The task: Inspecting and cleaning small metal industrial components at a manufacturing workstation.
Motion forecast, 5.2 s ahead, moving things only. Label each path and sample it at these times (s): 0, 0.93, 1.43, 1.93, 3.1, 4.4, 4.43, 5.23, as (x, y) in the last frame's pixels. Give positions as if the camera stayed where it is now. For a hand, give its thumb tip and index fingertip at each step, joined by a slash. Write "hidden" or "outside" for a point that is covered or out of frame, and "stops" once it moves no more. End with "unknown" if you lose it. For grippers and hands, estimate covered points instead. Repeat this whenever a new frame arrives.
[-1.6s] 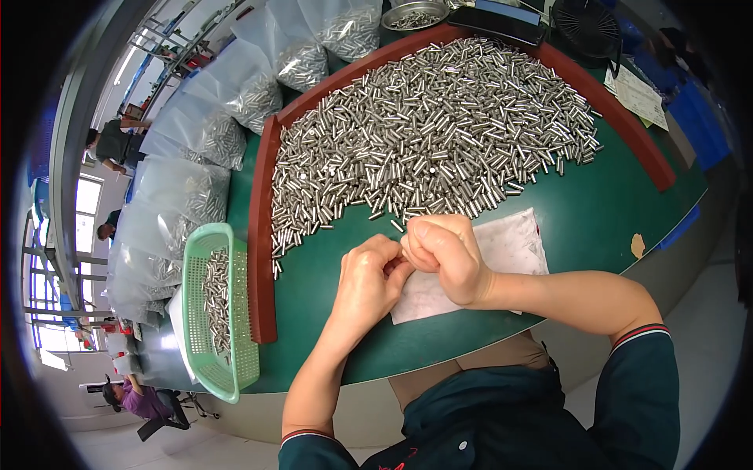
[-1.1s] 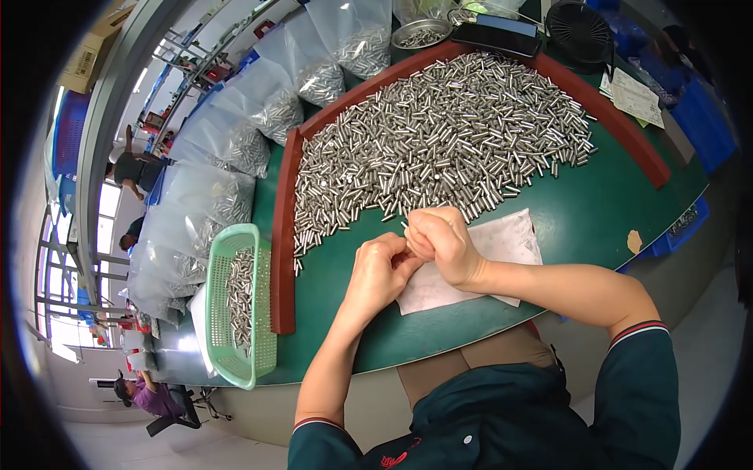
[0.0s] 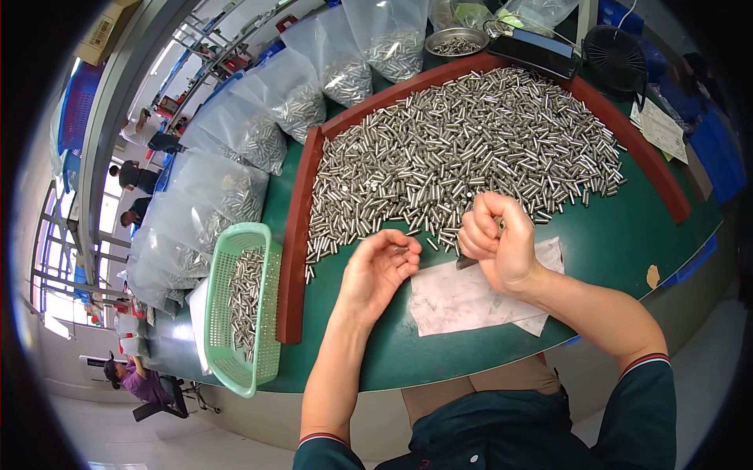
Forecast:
small steel pin: hidden (402, 230) (411, 238) (414, 241) (450, 275) (419, 253) (419, 254) hidden
left hand: (382, 232)/(400, 244) (394, 239)/(391, 229) (408, 244)/(413, 236) (410, 244)/(418, 239) (440, 281)/(437, 278) (413, 254)/(422, 247) (409, 252)/(422, 245) (425, 256)/(420, 248)
right hand: (483, 199)/(496, 233) (485, 203)/(500, 232) (482, 205)/(494, 233) (484, 205)/(496, 237) (473, 218)/(486, 254) (487, 201)/(501, 237) (485, 203)/(500, 237) (484, 198)/(495, 237)

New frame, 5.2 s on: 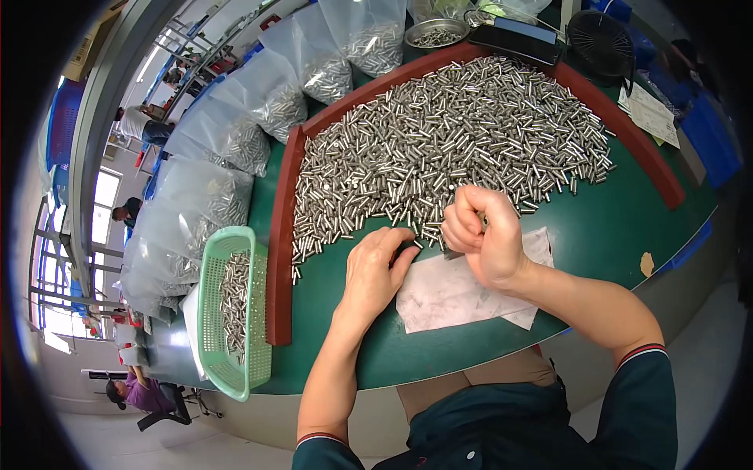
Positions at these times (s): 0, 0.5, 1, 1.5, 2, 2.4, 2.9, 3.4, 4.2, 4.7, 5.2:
flat dark metal scraper blade: (452, 254) (446, 269) (450, 262) (454, 255) (457, 248) (454, 248) (454, 250) (445, 267) (449, 259) stops
small steel pin: (418, 244) (436, 272) (436, 271) (422, 262) (404, 250) hidden hidden hidden hidden hidden hidden
small steel pin: hidden hidden hidden hidden hidden hidden hidden (435, 270) (436, 269) (409, 250) (397, 239)
left hand: (410, 250)/(405, 242) (424, 277)/(416, 275) (425, 276)/(418, 275) (429, 276)/(420, 276) (396, 251)/(395, 257) (375, 224)/(385, 247) (407, 239)/(403, 237) (423, 278)/(420, 274) (425, 275)/(421, 274) (404, 256)/(405, 254) (384, 235)/(402, 234)
right hand: (466, 189)/(478, 229) (451, 215)/(468, 253) unknown

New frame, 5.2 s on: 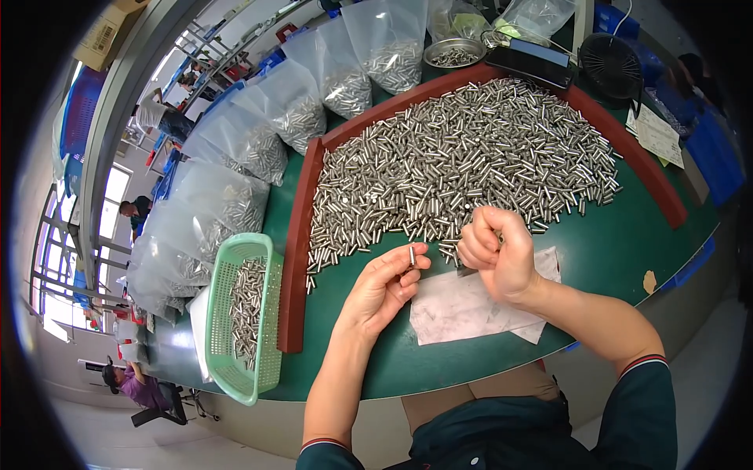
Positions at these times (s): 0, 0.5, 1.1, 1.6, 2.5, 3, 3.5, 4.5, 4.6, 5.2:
small steel pin: hidden (407, 246) (445, 287) (445, 287) (430, 266) (414, 256) hidden hidden hidden hidden
small steel pin: hidden hidden hidden hidden hidden hidden (450, 258) (446, 283) (441, 280) (450, 285)
left hand: (401, 251)/(418, 250) (406, 251)/(395, 249) (436, 291)/(430, 292) (436, 291)/(430, 291) (425, 270)/(421, 270) (405, 253)/(418, 251) (444, 264)/(439, 255) (448, 290)/(427, 291) (444, 288)/(428, 289) (439, 290)/(433, 288)

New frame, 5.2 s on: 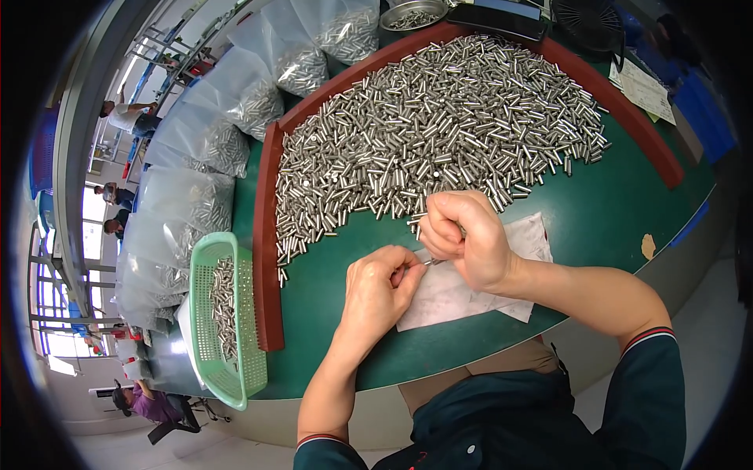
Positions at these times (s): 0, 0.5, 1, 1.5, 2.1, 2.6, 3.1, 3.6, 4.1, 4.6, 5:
flat dark metal scraper blade: (437, 258) (435, 264) (435, 261) (435, 258) (447, 238) (441, 251) (436, 263) (432, 264) (435, 256) (438, 247) (440, 241)
small steel pin: (427, 262) (427, 264) (407, 253) (384, 241) hidden hidden hidden hidden hidden hidden hidden
small steel pin: hidden hidden hidden hidden hidden hidden (423, 264) (425, 263) (423, 266) (422, 263) (384, 240)
left hand: (415, 269)/(408, 267) (416, 271)/(409, 267) (417, 268)/(410, 266) (375, 239)/(390, 235) (410, 245)/(402, 241) (413, 238)/(416, 228) (414, 272)/(407, 269) (416, 272)/(408, 269) (416, 271)/(408, 271) (415, 268)/(407, 267) (375, 235)/(389, 236)

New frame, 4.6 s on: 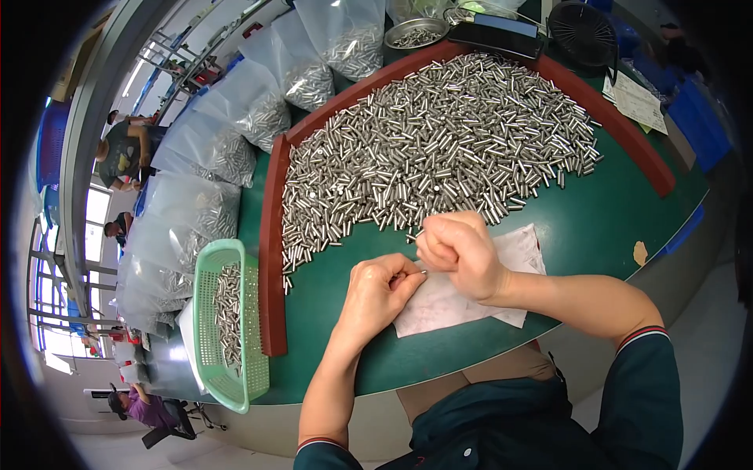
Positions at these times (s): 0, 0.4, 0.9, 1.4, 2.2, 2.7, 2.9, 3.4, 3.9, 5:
flat dark metal scraper blade: (438, 256) (440, 250) (449, 240) (441, 258) (431, 268) (431, 256) (439, 256) (441, 248) (440, 249) hidden
small steel pin: (422, 271) (387, 249) hidden hidden hidden hidden hidden hidden hidden hidden
small steel pin: hidden hidden hidden (422, 267) (423, 269) (418, 260) (396, 251) hidden hidden hidden
handful of small steel pins: hidden hidden (373, 258) (392, 280) (394, 282) (383, 273) (379, 271) (368, 266) hidden hidden
left hand: (416, 277)/(408, 275) (379, 245)/(392, 245) (404, 241)/(402, 246) (414, 275)/(409, 272) (414, 275)/(408, 274) (410, 266)/(405, 270) (386, 252)/(390, 257) (363, 235)/(384, 239) (209, 272)/(191, 266) (414, 277)/(409, 276)
right hand: (432, 225)/(455, 257) (459, 184)/(475, 224) (463, 175)/(478, 211) (445, 201)/(464, 234) (435, 217)/(456, 253) (444, 201)/(464, 238) (455, 189)/(469, 230) (458, 182)/(472, 219) (457, 185)/(473, 220) unknown

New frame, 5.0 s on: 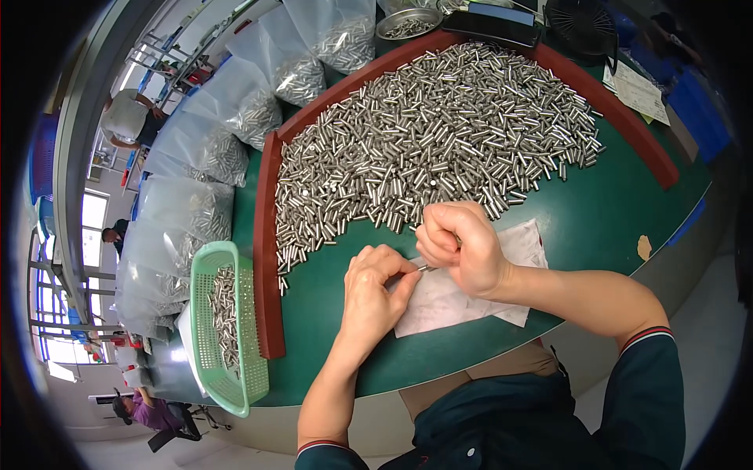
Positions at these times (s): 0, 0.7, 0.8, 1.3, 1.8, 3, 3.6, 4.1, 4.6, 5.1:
flat dark metal scraper blade: hidden hidden hidden (444, 242) hidden (426, 268) hidden hidden (428, 257) hidden
small steel pin: (422, 268) (407, 258) (405, 256) (393, 248) hidden hidden hidden hidden hidden hidden
small steel pin: hidden hidden hidden hidden hidden (419, 267) (416, 266) (364, 241) hidden hidden
left hand: (411, 276)/(406, 275) (414, 274)/(407, 275) (413, 273)/(406, 274) (389, 255)/(384, 253) (373, 236)/(376, 254) (406, 272)/(402, 272) (403, 270)/(398, 269) (347, 238)/(364, 233) (361, 223)/(358, 218) (349, 219)/(355, 222)

